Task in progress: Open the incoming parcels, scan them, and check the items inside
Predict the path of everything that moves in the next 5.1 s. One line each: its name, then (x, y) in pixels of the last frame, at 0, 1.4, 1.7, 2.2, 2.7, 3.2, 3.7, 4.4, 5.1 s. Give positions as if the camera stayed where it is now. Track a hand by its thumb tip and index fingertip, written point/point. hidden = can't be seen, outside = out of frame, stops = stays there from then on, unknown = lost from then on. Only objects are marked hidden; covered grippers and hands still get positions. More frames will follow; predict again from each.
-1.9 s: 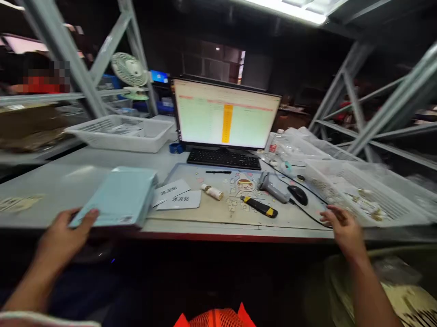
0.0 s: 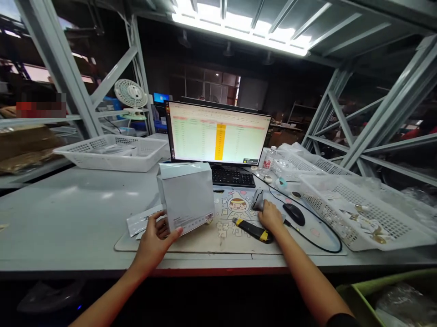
gray barcode scanner: (259, 202) (266, 207) stops
white cooling patch sachet: (141, 221) (167, 211) (169, 217) (175, 221) (167, 197) (172, 200) (165, 204) stops
left hand: (183, 226)/(167, 214) (168, 222)/(163, 208) (169, 229)/(168, 215) (176, 226)/(179, 221) (161, 190)/(160, 192) (174, 190)/(168, 187) (239, 181)/(237, 177) (250, 186)/(247, 180) (250, 185)/(247, 180)
right hand: (261, 211)/(265, 203) (398, 251)/(395, 241) (291, 208)/(291, 201) (289, 212)/(290, 204) stops

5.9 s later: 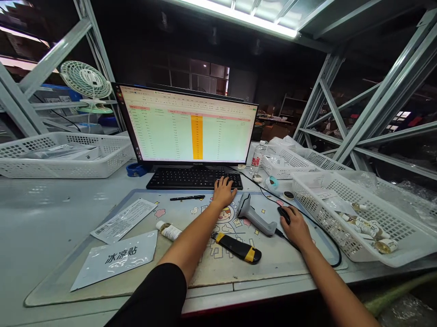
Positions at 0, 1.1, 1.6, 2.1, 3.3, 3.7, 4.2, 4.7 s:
small white-capped bottle: (169, 232) (169, 232) (169, 232) (169, 232) (169, 232) (169, 232) (169, 232) (168, 219)
right hand: (282, 216)/(281, 208) (282, 215)/(281, 208) (282, 216)/(281, 208) (282, 216)/(281, 208) (282, 217)/(283, 208) (280, 217)/(278, 209) (279, 217)/(278, 207) (250, 220)/(255, 215)

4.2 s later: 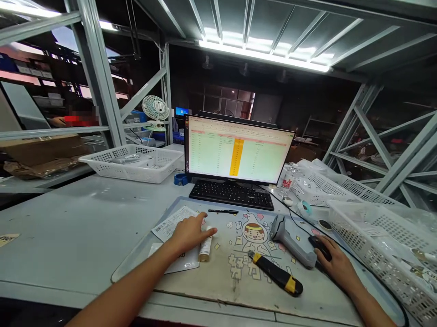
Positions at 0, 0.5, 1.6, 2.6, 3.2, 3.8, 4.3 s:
gray barcode scanner: (290, 243) (283, 234) (263, 252) (275, 267) (219, 267) (280, 230) (268, 208)
white cooling patch sachet: (179, 259) (179, 259) (178, 260) (218, 290) (213, 299) (219, 287) (180, 254)
small white-capped bottle: (206, 245) (215, 229) (222, 231) stops
left hand: (214, 230)/(206, 219) (218, 222)/(215, 217) (192, 287)/(196, 251) (202, 282)/(211, 270) (173, 282)/(184, 274) outside/(222, 290) (176, 249)/(179, 241)
right hand: (317, 248)/(315, 237) (286, 245)/(289, 240) (268, 266)/(268, 267) (281, 285)/(289, 287) (226, 287)/(241, 280) (283, 242)/(285, 230) (264, 210)/(263, 203)

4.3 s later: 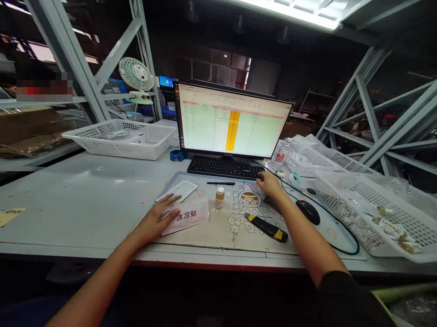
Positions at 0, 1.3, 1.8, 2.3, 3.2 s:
gray barcode scanner: (262, 179) hidden (279, 202) stops
white cooling patch sachet: (179, 191) hidden hidden (283, 250) (346, 181)
white cooling patch sachet: (186, 216) (303, 182) hidden hidden hidden
right hand: (258, 180)/(258, 175) (308, 191)/(296, 189) (323, 203)/(315, 200) (295, 250)/(289, 249) (364, 189)/(356, 185)

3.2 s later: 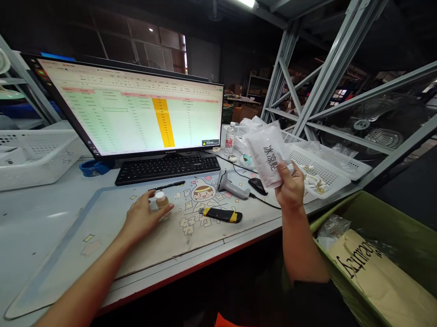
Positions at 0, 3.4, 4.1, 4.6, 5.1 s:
right hand: (281, 160)/(278, 158) (253, 187)/(253, 178) (253, 188)/(254, 182) (252, 188)/(252, 182) (254, 186)/(255, 180)

